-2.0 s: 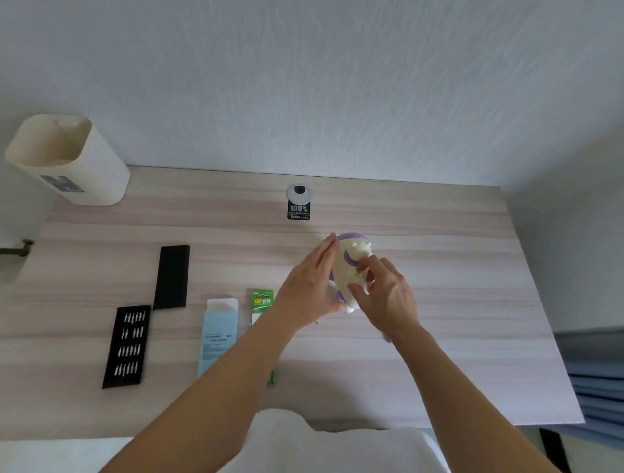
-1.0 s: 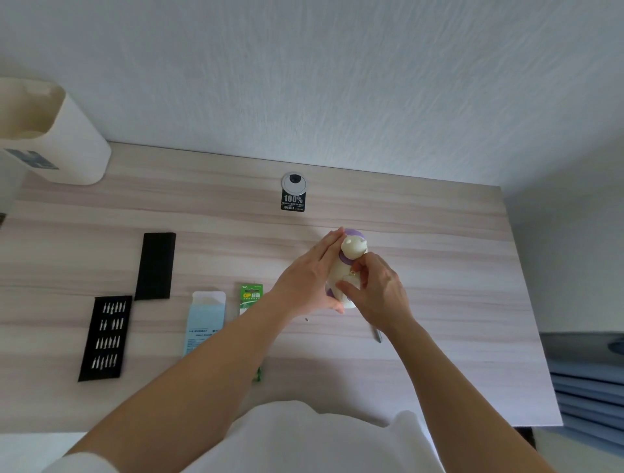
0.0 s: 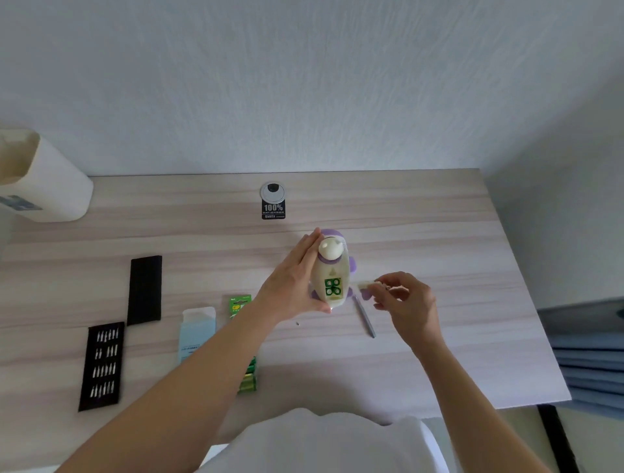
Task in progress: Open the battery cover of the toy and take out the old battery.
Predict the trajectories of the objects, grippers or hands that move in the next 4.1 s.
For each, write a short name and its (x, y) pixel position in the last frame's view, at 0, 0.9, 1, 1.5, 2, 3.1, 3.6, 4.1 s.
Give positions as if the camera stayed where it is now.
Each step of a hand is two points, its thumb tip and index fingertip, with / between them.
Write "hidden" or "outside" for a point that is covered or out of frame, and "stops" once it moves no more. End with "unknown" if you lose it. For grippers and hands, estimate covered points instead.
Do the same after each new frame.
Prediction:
small white and purple battery cover: (370, 290) (387, 296) stops
small white animal figurine: (331, 248) (331, 249) (332, 248) (327, 226) (329, 244) (332, 246) stops
left hand: (331, 312)/(316, 235) (333, 268)/(323, 234) (338, 265)/(327, 234) (333, 240)/(324, 220) (335, 259)/(327, 238) (337, 263)/(332, 235) (334, 263)/(329, 240) (341, 258)/(333, 232)
right hand: (372, 288)/(375, 289) (392, 290)/(401, 307) (396, 293)/(403, 308) (396, 290)/(396, 304) (381, 300)/(378, 312) (356, 280)/(351, 289) (358, 286)/(354, 294) (356, 287)/(353, 295)

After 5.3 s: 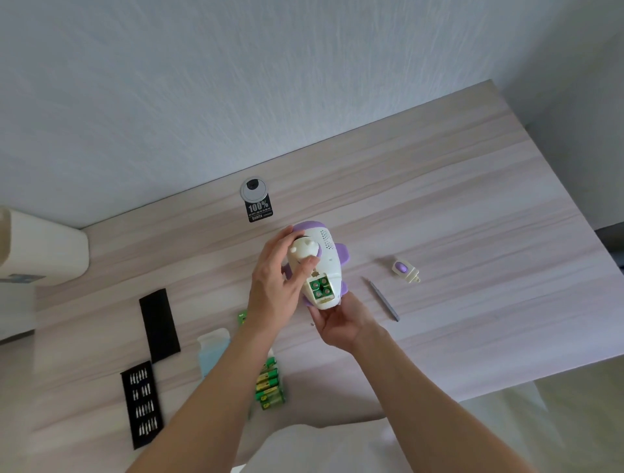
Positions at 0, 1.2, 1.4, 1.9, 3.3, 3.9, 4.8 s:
white and purple bubble gun toy: (317, 265) (303, 225) (294, 234) (290, 249) (331, 206) (292, 235) (283, 280)
small white animal figurine: (304, 249) (225, 238) (216, 247) (210, 263) (233, 239) (198, 244) (229, 270)
bunch of green and gold batteries: (322, 288) (281, 303) (269, 308) (264, 340) (317, 301) (260, 311) (241, 343)
left hand: (313, 256)/(301, 233) (242, 222)/(301, 200) (234, 233)/(292, 209) (233, 253)/(289, 230) (303, 251)/(327, 223) (255, 264)/(272, 249) (241, 309)/(251, 300)
right hand: (319, 284)/(307, 284) (336, 246)/(370, 222) (327, 266)/(353, 255) (331, 278)/(349, 280) (420, 223)/(437, 199) (361, 275)/(373, 252) (311, 340)/(313, 308)

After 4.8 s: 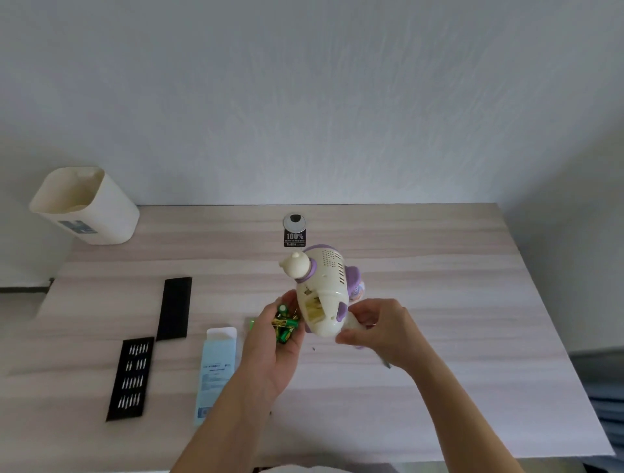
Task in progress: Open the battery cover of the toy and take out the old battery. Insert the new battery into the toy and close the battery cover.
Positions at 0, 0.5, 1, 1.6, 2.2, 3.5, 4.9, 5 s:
white and purple bubble gun toy: (325, 289) (326, 301) (336, 305) (346, 302) stops
small white animal figurine: (296, 264) (319, 279) (331, 289) (350, 285) stops
bunch of green and gold batteries: (285, 324) (281, 329) (290, 340) (289, 351) (331, 372) (87, 403) (136, 386) (140, 393)
left hand: (288, 300)/(298, 295) (286, 307)/(294, 305) (296, 316)/(305, 313) (294, 326)/(304, 323) (337, 345)/(354, 341) (83, 380)/(116, 366) (126, 357)/(169, 348) (133, 361)/(177, 358)
right hand: (336, 342)/(341, 319) (325, 335)/(333, 340) (333, 337)/(345, 339) (334, 333)/(345, 336) (369, 366)/(371, 354) (99, 399)/(99, 383) (135, 380)/(145, 369) (136, 386)/(141, 377)

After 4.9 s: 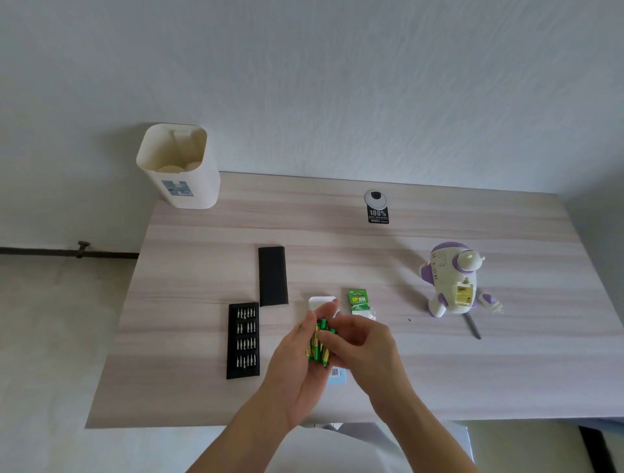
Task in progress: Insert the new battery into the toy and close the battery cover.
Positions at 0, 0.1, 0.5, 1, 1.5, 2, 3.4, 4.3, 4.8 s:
bunch of green and gold batteries: (321, 342) (322, 349) (324, 355) (348, 308) (321, 299) (314, 301) (301, 324) (321, 298) (328, 293)
light blue cardboard box: (326, 341) (326, 341) (326, 341) (326, 341) (325, 341) (321, 334) (328, 321) stops
left hand: (314, 315)/(338, 309) (313, 320)/(339, 319) (314, 331)/(332, 328) (315, 321)/(313, 321) (335, 337)/(300, 319) (332, 335)/(299, 311) (299, 301)/(310, 297) (310, 284)/(334, 289) (327, 332)/(295, 315)
right hand: (319, 337)/(324, 327) (320, 342)/(321, 335) (326, 344)/(325, 341) (345, 303)/(343, 298) (319, 306)/(316, 299) (318, 304)/(308, 294) (309, 312)/(315, 318) (316, 307)/(312, 305) (326, 296)/(325, 295)

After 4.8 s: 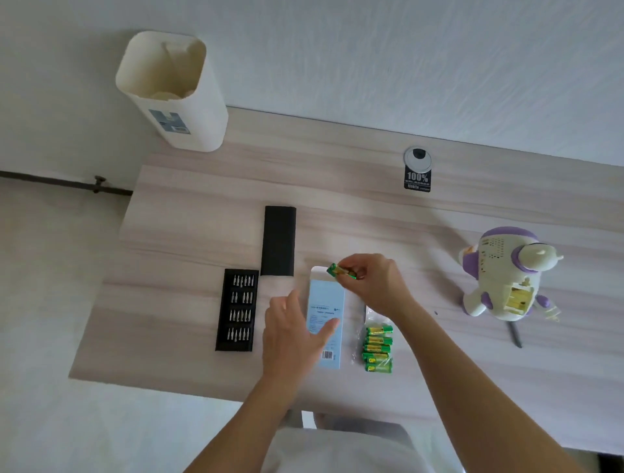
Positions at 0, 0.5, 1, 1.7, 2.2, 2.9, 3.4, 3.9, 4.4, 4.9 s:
bunch of green and gold batteries: (341, 272) (328, 275) (324, 277) hidden hidden hidden hidden hidden hidden hidden
light blue cardboard box: (325, 319) (323, 312) (326, 314) (328, 309) (322, 294) (318, 302) (315, 310) stops
left hand: (334, 319)/(299, 291) (345, 336)/(307, 300) (345, 333)/(306, 297) (343, 339)/(308, 302) (336, 326)/(299, 285) (335, 326)/(295, 291) (370, 342)/(365, 337) (381, 340)/(372, 330) (375, 337)/(370, 329) (374, 338)/(371, 329)
right hand: (338, 275)/(336, 274) (326, 277)/(323, 269) (325, 273)/(324, 273) (331, 283)/(327, 278) (356, 273)/(349, 265) (412, 331)/(407, 323) (406, 342)/(404, 332) (392, 333)/(389, 325) (390, 332)/(395, 325) (395, 336)/(399, 330)

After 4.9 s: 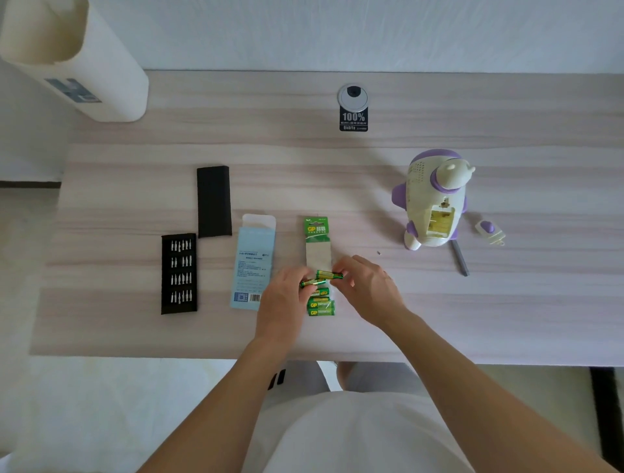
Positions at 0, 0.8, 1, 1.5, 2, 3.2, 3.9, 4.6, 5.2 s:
green and gold AA battery: (311, 283) (350, 228) (400, 249) (454, 233) (460, 222) (449, 211) (432, 204) (448, 210) (452, 210)
green and gold AA battery: (330, 276) (402, 232) (442, 246) (499, 250) (496, 228) (486, 230) (478, 231) (477, 228) (499, 228)
left hand: (311, 283)/(309, 275) (334, 238)/(367, 218) (381, 252)/(423, 236) (463, 242)/(464, 228) (465, 231)/(472, 228) (449, 209)/(451, 193) (427, 205)/(438, 198) (456, 215)/(447, 206) (454, 219)/(463, 198)
right hand: (332, 279)/(337, 273) (409, 252)/(405, 236) (441, 271)/(438, 257) (493, 266)/(498, 264) (501, 242)/(511, 235) (485, 238)/(494, 217) (475, 238)/(487, 218) (481, 230)/(484, 208) (492, 227)/(502, 214)

